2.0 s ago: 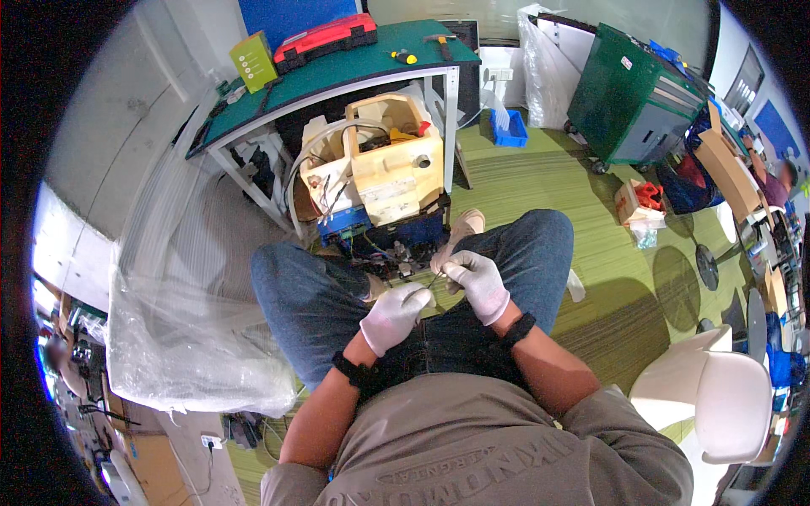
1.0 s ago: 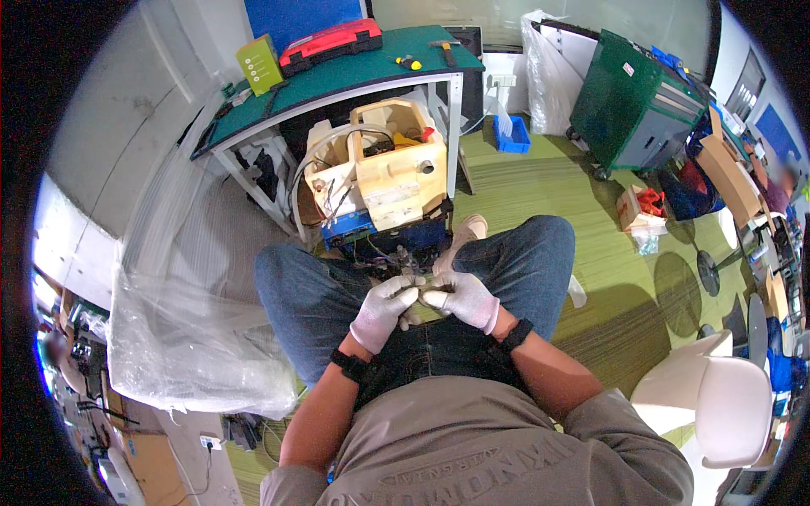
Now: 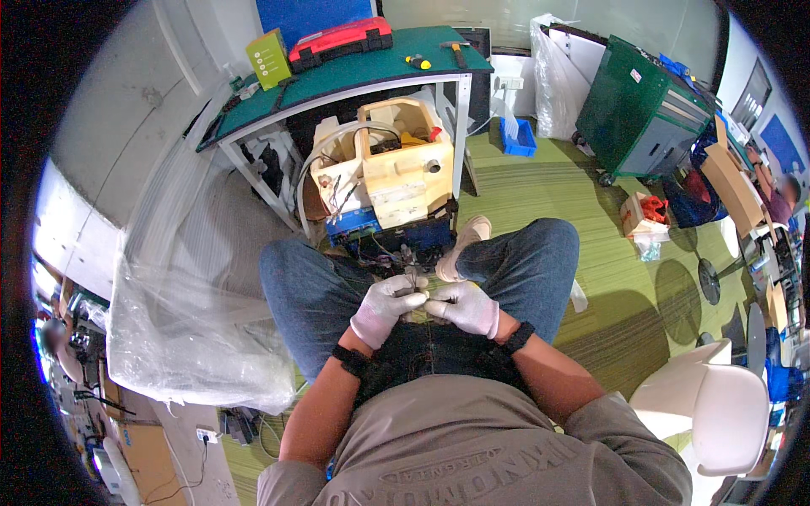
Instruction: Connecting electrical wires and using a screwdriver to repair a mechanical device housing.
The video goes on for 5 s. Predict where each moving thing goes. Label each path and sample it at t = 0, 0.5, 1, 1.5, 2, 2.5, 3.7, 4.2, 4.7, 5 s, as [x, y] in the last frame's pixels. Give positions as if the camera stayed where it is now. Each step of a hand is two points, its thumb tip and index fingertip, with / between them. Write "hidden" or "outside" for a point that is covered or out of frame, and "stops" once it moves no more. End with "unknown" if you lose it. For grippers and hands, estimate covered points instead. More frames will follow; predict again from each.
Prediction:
left hand: [423, 297]/[425, 284] [421, 296]/[422, 286] [418, 286]/[429, 283] [418, 288]/[422, 290] [419, 286]/[420, 286] [431, 299]/[428, 297] [429, 300]/[431, 297] [421, 297]/[420, 301] stops
right hand: [429, 307]/[430, 311] [431, 301]/[435, 301] [433, 298]/[433, 296] [432, 299]/[432, 294] [433, 297]/[436, 296] [438, 292]/[437, 289] [439, 286]/[438, 289] [431, 290]/[429, 287] [429, 294]/[425, 292] [427, 292]/[422, 291]

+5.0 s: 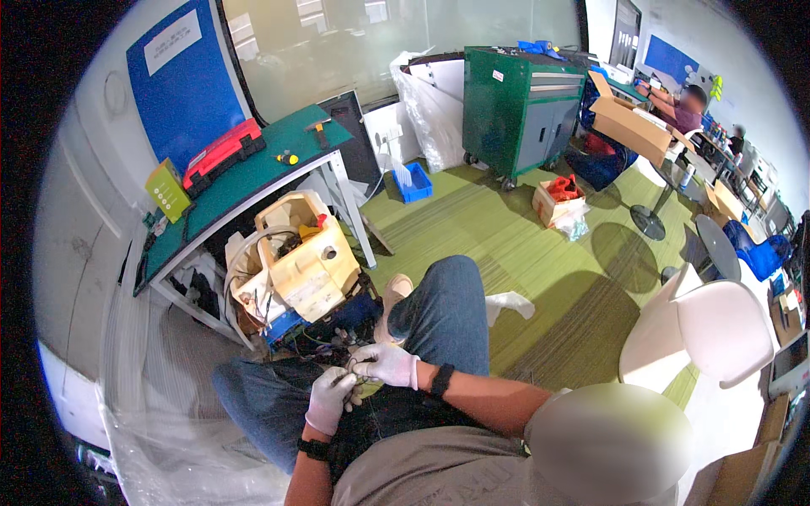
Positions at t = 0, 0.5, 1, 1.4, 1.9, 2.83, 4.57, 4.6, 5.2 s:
left hand: [353, 378]/[355, 381] [340, 372]/[345, 373] [352, 380]/[353, 378] [351, 373]/[353, 378] [355, 362]/[358, 364] stops
right hand: [356, 370]/[353, 370] [356, 369]/[355, 369] [354, 365]/[355, 364] [357, 369]/[358, 369] [364, 355]/[364, 355] [359, 356]/[362, 358] [364, 367]/[363, 364] stops

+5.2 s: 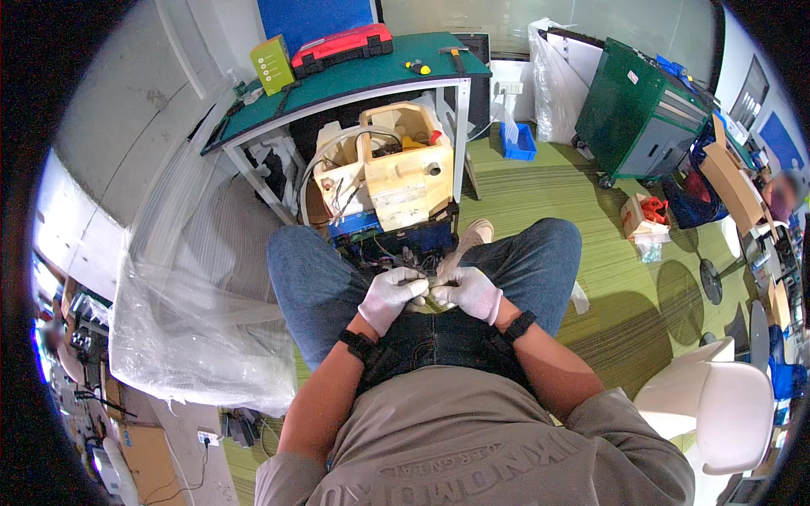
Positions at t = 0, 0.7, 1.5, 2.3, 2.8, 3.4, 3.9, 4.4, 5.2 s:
left hand: [424, 282]/[425, 286] [417, 275]/[420, 279] [422, 280]/[422, 264] [434, 294]/[433, 295] [430, 288]/[431, 288] [419, 274]/[421, 276] [426, 282]/[429, 275] [422, 280]/[424, 279] [417, 275]/[421, 268]
right hand: [435, 294]/[434, 290] [433, 300]/[435, 298] [439, 277]/[438, 280] [437, 284]/[441, 283] [444, 270]/[446, 275] [431, 293]/[431, 288] [437, 290]/[435, 288] [433, 294]/[435, 293] [441, 273]/[444, 280]

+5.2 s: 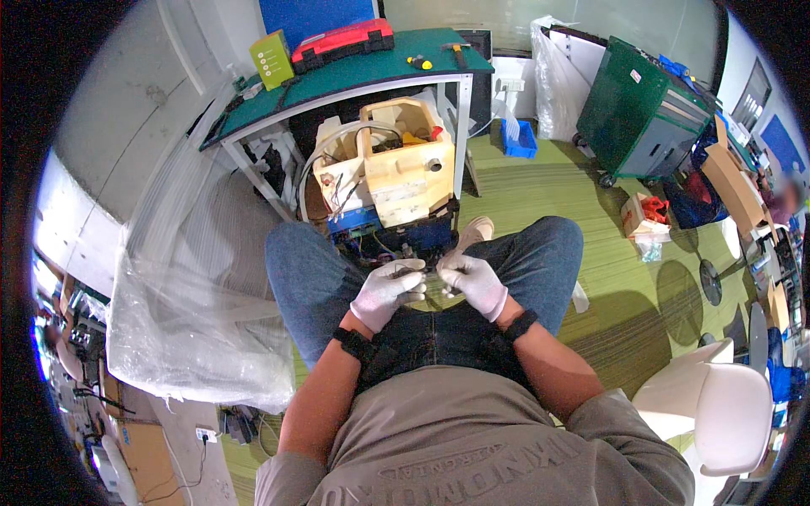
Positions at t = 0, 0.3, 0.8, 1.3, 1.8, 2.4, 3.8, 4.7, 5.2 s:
thin black wire: [427, 271] [424, 273] [418, 266] [406, 201] [409, 154] [373, 127] [387, 148] [391, 150] [384, 150]
left hand: [416, 273]/[421, 266] [422, 278]/[426, 267] [413, 268]/[415, 266] [403, 198]/[405, 198] [397, 147]/[404, 153] [360, 118]/[363, 116] [382, 139]/[389, 142] [388, 149]/[390, 150] [385, 151]/[382, 156]
right hand: [441, 271]/[443, 278] [444, 268]/[443, 277] [439, 275]/[442, 281] [413, 202]/[410, 208] [422, 166]/[423, 179] [398, 141]/[398, 156] [394, 151]/[394, 161] [403, 151]/[401, 161] [397, 154]/[396, 163]

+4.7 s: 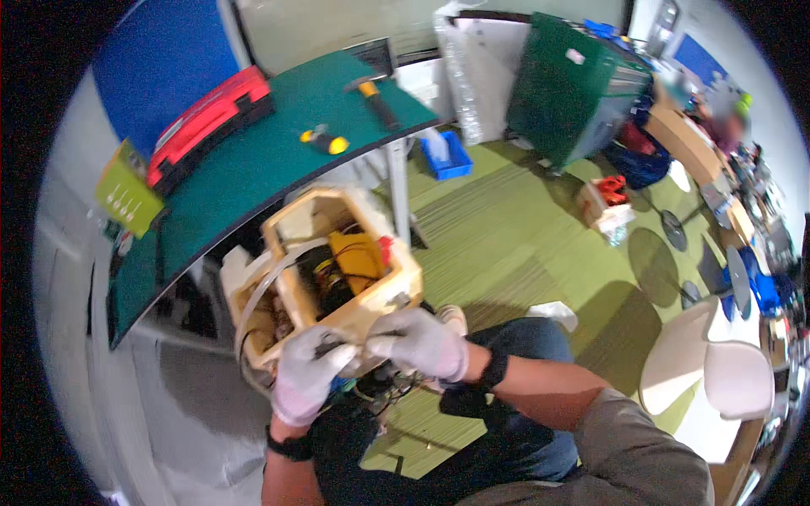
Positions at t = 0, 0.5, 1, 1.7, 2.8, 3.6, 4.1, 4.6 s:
left hand: [349, 349]/[350, 344] [345, 350]/[341, 350] [341, 349]/[337, 356] [342, 348]/[340, 351] [342, 342]/[334, 349] [361, 349]/[363, 342] [349, 350]/[346, 321] [356, 360]/[352, 344]
right hand: [373, 346]/[372, 350] [366, 352]/[366, 353] [363, 351]/[363, 354] [364, 352]/[363, 355] [366, 359]/[367, 354] [381, 352]/[384, 356] [382, 350]/[388, 354] [383, 358]/[389, 361]

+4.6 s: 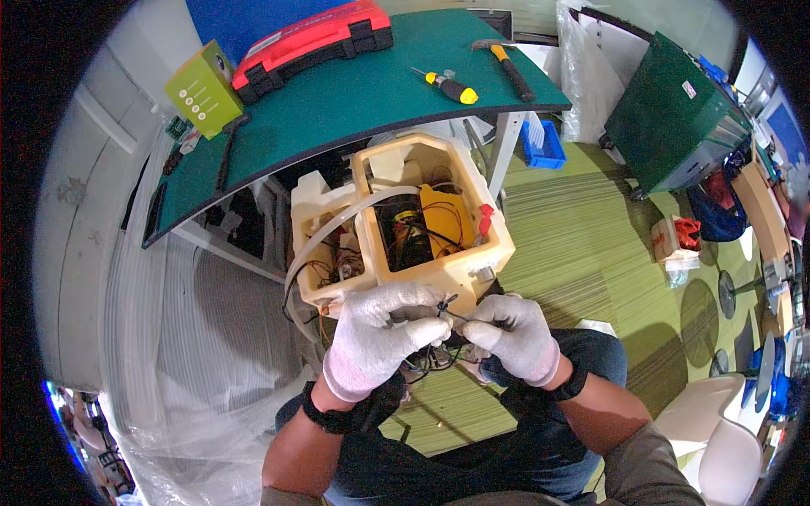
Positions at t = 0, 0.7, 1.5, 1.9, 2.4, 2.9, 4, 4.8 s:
thin black wire: [447, 310] [437, 307] [458, 307] [450, 307] [441, 311] [428, 329] [461, 352] [380, 302]
left hand: [439, 326]/[438, 307] [429, 314]/[432, 298] [451, 317]/[456, 316] [445, 319]/[454, 316] [433, 319]/[433, 320] [437, 339]/[430, 335] [462, 363]/[469, 369] [370, 302]/[378, 304]
right hand: [466, 331]/[468, 336] [461, 335]/[465, 336] [473, 323]/[469, 324] [466, 325]/[464, 327] [464, 320]/[460, 307] [450, 331]/[453, 323] [460, 339]/[461, 333] [400, 307]/[411, 314]

